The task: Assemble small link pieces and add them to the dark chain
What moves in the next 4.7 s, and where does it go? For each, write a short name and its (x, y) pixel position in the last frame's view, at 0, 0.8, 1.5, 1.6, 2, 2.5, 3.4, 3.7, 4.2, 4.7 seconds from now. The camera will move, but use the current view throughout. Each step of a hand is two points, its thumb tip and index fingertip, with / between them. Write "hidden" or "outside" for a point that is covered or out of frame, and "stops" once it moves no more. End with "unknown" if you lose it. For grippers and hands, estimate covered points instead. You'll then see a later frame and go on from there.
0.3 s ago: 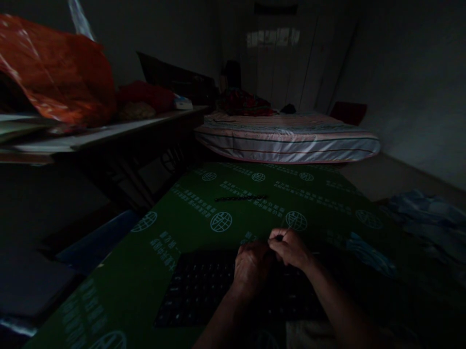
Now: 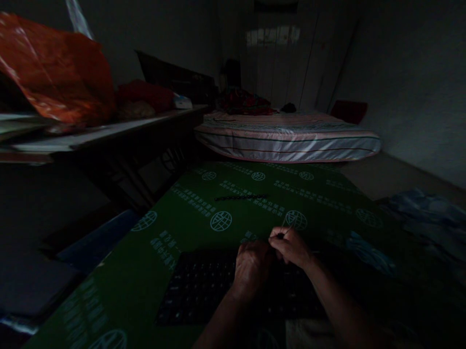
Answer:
black keycap puller with wire loops: (280, 237) (284, 233) (288, 229) (288, 229) (281, 240) (279, 241) (278, 245) (283, 221) (277, 195) (274, 193)
small black keycap: hidden (267, 246) (261, 244) (261, 244) (262, 242) (262, 242) (261, 244) (271, 224) (270, 197) (268, 197)
left hand: (267, 254)/(272, 256) (267, 252)/(273, 249) (264, 249)/(263, 241) (264, 248)/(262, 245) (263, 246)/(261, 245) (264, 245)/(261, 248) (262, 244)/(255, 238) (259, 242)/(256, 236) (261, 248)/(263, 244) (263, 251)/(265, 246)
right hand: (271, 241)/(272, 246) (268, 239)/(271, 243) (274, 231)/(267, 230) (274, 228)/(266, 225) (268, 248)/(262, 244) (264, 251)/(262, 246) (265, 250)/(260, 248) (272, 228)/(269, 225) (272, 201)/(270, 198) (269, 201)/(268, 197)

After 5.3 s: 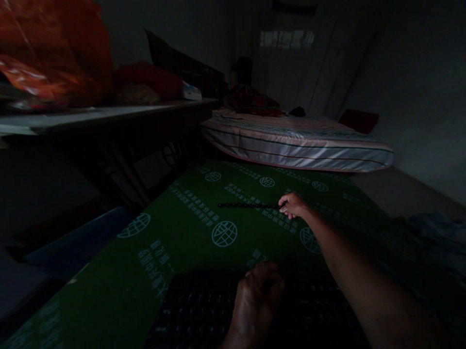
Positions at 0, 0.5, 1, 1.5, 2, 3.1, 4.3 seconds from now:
black keycap puller with wire loops: (286, 203) (287, 203) (298, 201) (330, 236) (337, 258) (302, 272) (307, 269)
left hand: (280, 283)/(282, 273) (279, 283)/(282, 276) (278, 282)/(282, 275) (278, 279)/(280, 271) (280, 277)/(281, 271) (279, 277)/(282, 266) (294, 287)/(294, 283)
right hand: (278, 212)/(279, 207) (279, 212)/(279, 207) (285, 198)/(285, 199) (314, 223)/(303, 230) (315, 264)/(316, 262) (289, 276)/(294, 287) (297, 277)/(295, 280)

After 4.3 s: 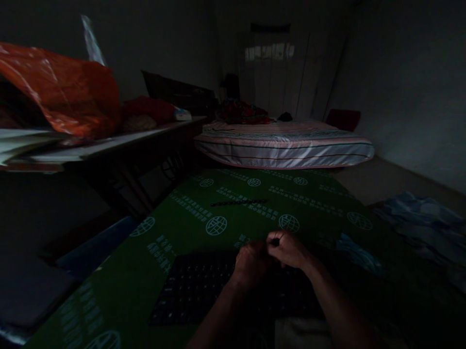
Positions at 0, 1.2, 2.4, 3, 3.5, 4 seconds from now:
black keycap puller with wire loops: (275, 242) (282, 235) (284, 233) (287, 232) (286, 227) (283, 235)
left hand: (267, 257)/(268, 255) (265, 255)/(271, 255) (266, 254)/(269, 249) (263, 249)/(264, 241) (265, 248)/(265, 245) (264, 248)/(265, 246)
right hand: (268, 249)/(267, 251) (268, 240)/(271, 246) (268, 236)/(270, 242) (271, 230)/(269, 233) (274, 224)/(266, 221) (270, 237)/(268, 240)

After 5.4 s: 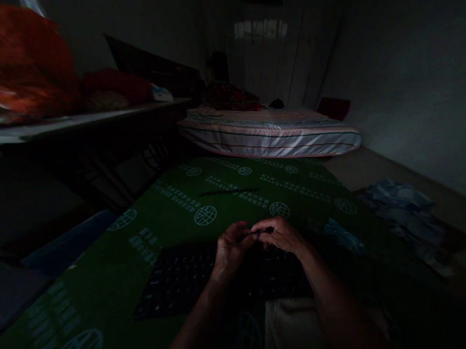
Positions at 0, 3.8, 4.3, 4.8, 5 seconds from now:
black keycap puller with wire loops: (269, 230) (270, 219) stops
small black keycap: (248, 232) (258, 222) stops
left hand: (256, 235)/(248, 225) (258, 226)/(253, 221) (257, 224)/(253, 219) unknown
right hand: (256, 238)/(250, 234) (258, 229)/(258, 225) stops

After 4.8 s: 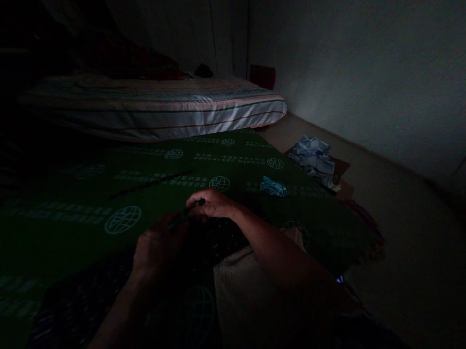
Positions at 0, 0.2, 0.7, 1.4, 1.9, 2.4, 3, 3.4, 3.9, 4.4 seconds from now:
black keycap puller with wire loops: (200, 202) (199, 204) (199, 208) (198, 211) (206, 199) (219, 186) (220, 176) (210, 181) (203, 173) (198, 173)
small black keycap: (186, 210) (185, 213) (185, 217) (183, 220) (191, 204) (205, 186) (203, 176) (199, 187) (196, 176) (192, 177)
right hand: (187, 216)/(187, 211) (185, 218)/(186, 213) (184, 222)/(186, 218) (184, 224)/(185, 220) (188, 208)/(192, 204) (202, 188)/(208, 184) (202, 180)/(207, 175) (197, 189)/(201, 186) (197, 180)/(197, 178) (192, 181)/(191, 178)

